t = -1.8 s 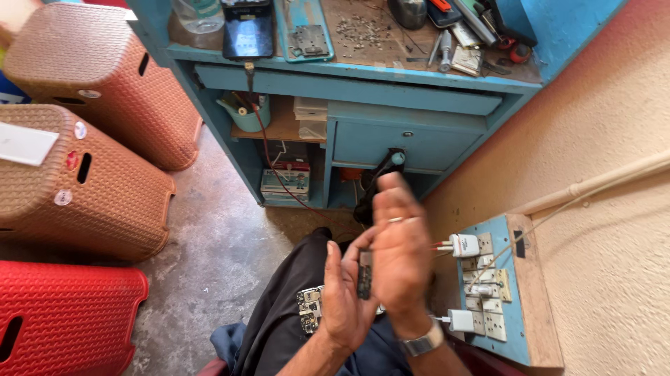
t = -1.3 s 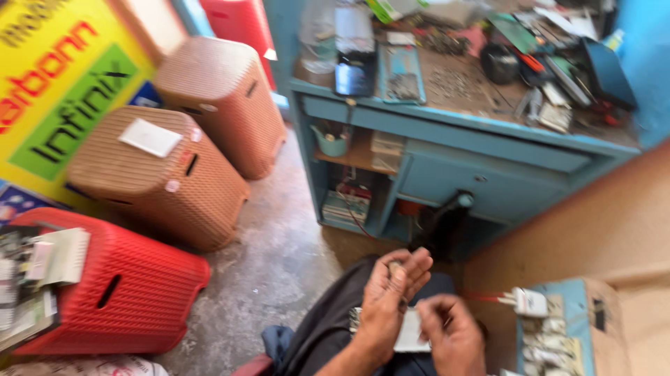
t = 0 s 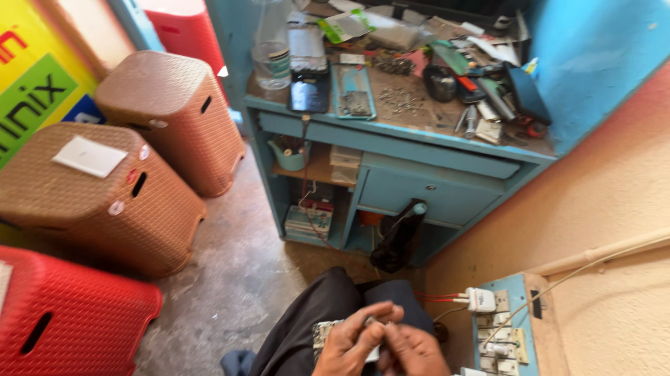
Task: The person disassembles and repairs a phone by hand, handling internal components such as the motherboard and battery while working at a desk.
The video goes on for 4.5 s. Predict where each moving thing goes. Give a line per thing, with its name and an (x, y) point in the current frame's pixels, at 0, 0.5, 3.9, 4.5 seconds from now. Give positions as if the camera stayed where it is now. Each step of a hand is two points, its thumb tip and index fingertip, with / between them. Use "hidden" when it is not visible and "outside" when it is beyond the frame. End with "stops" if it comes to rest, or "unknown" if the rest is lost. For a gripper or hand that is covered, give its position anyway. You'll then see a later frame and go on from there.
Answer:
left hand: (375, 322)/(383, 304) (312, 301)/(320, 291) (344, 317)/(344, 318) (357, 329)/(362, 333)
right hand: (391, 330)/(378, 343) (514, 197)/(513, 188) (524, 96)/(544, 93) (505, 155)/(519, 151)

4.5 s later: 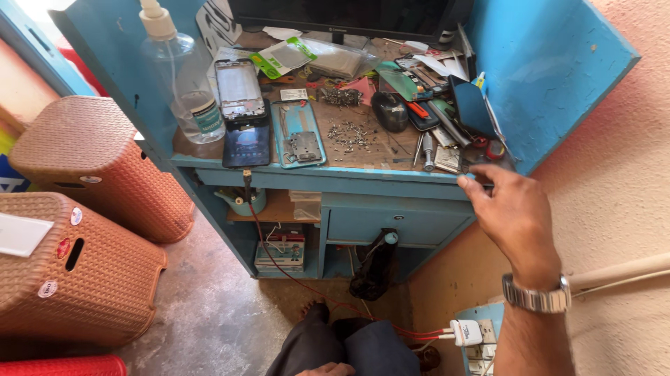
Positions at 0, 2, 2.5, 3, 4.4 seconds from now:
dark blue tool case with lid: (473, 108) (472, 87) (467, 103) stops
right hand: (461, 177)/(474, 169) (483, 112)/(491, 97) (461, 124)/(483, 116) (438, 227)/(431, 236) (374, 343)/(370, 324)

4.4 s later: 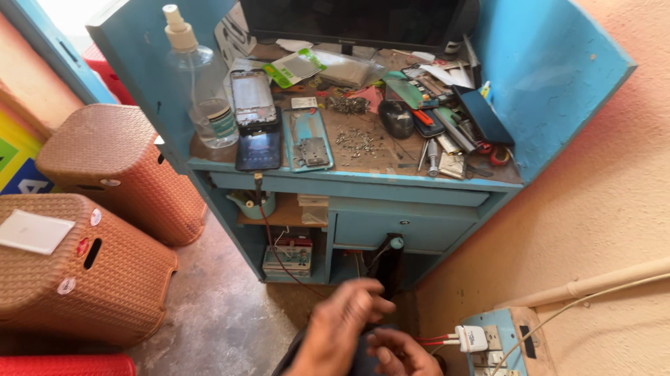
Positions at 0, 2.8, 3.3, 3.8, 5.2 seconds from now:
right hand: (382, 351)/(378, 332) (404, 108)/(427, 83) (338, 289)/(342, 299) (356, 328)/(354, 321) (372, 375)/(352, 369)

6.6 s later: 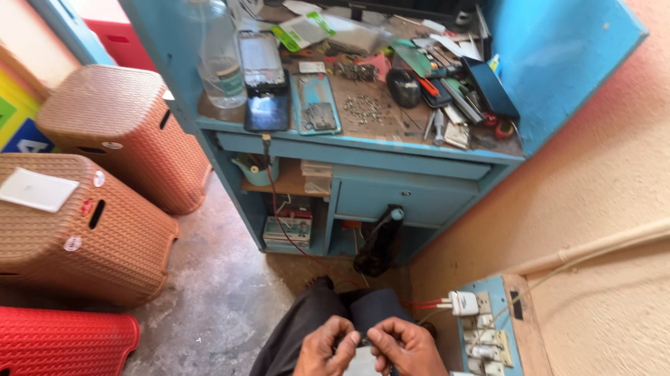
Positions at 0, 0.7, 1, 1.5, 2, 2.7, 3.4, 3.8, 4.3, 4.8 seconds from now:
small black plastic phone cover piece: (363, 341) (366, 340) (367, 326) (374, 326) (374, 327) (376, 329) (380, 332) (376, 332) (376, 333) (372, 325)
left hand: (355, 333)/(352, 338) (360, 327)/(362, 343) (359, 316)/(355, 338) (361, 330)/(366, 339) (354, 325)/(363, 341) (360, 330)/(364, 344) (361, 331)/(364, 347) (365, 334)/(366, 346) (367, 332)/(365, 347) (360, 322)/(362, 328)
right hand: (375, 331)/(373, 339) (376, 329)/(373, 335) (378, 324)/(373, 332) (392, 318)/(373, 334) (393, 321)/(370, 339) (379, 330)/(368, 337) (384, 329)/(375, 331) (387, 328)/(375, 336) (384, 331)/(379, 330) (384, 323)/(377, 321)

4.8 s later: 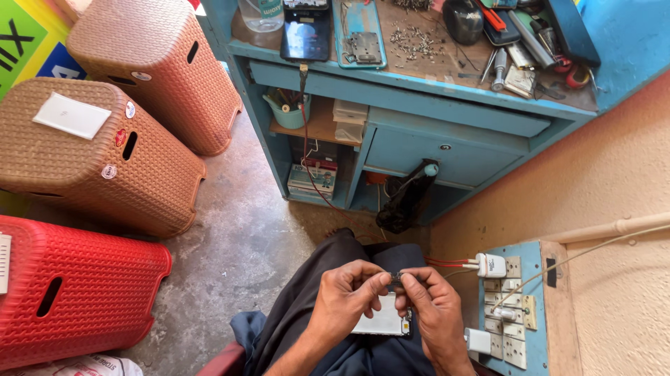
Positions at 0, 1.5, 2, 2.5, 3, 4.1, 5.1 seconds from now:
small black plastic phone cover piece: (395, 280) (390, 290) (393, 297) (391, 294) (391, 288) (419, 313) (405, 311)
left hand: (385, 275)/(386, 282) (381, 276)/(379, 283) (382, 273)/(379, 281) (382, 272)/(379, 279) (386, 271)/(382, 279) (376, 344)/(387, 294) (382, 338)/(391, 292)
right hand: (407, 279)/(399, 277) (402, 294)/(391, 302) (414, 291)/(390, 303) (411, 294)/(389, 300) (404, 295)/(392, 307) (423, 325)/(426, 309) (409, 316)/(411, 311)

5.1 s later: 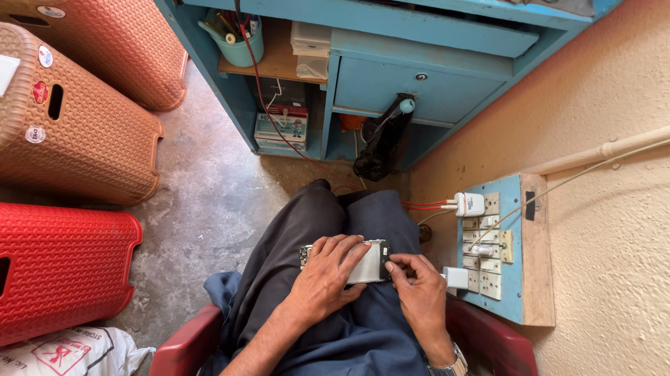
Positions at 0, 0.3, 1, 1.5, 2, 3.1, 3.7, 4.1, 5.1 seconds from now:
small black plastic phone cover piece: (384, 259) (383, 257) (372, 246) (399, 240) (373, 250) (370, 267) (375, 277) (379, 285) (381, 299)
opened phone body with exposed motherboard: (348, 262) (346, 262) (352, 281) (360, 289) (362, 297) (359, 308) (365, 315) (367, 317) (377, 306)
left hand: (362, 287)/(367, 241) (361, 286)/(366, 241) (359, 248)/(362, 234) (357, 250)/(359, 228) (359, 257)/(364, 235) (353, 266)/(360, 256) (358, 278)/(361, 269) (362, 288)/(367, 283) (375, 303)/(374, 292)
right hand: (388, 263)/(390, 258) (378, 274)/(389, 252) (385, 264)/(386, 247) (405, 250)/(408, 241) (386, 267)/(390, 261) (391, 271)/(386, 261) (391, 281)/(384, 276) (389, 291)/(383, 286) (383, 308)/(388, 296)

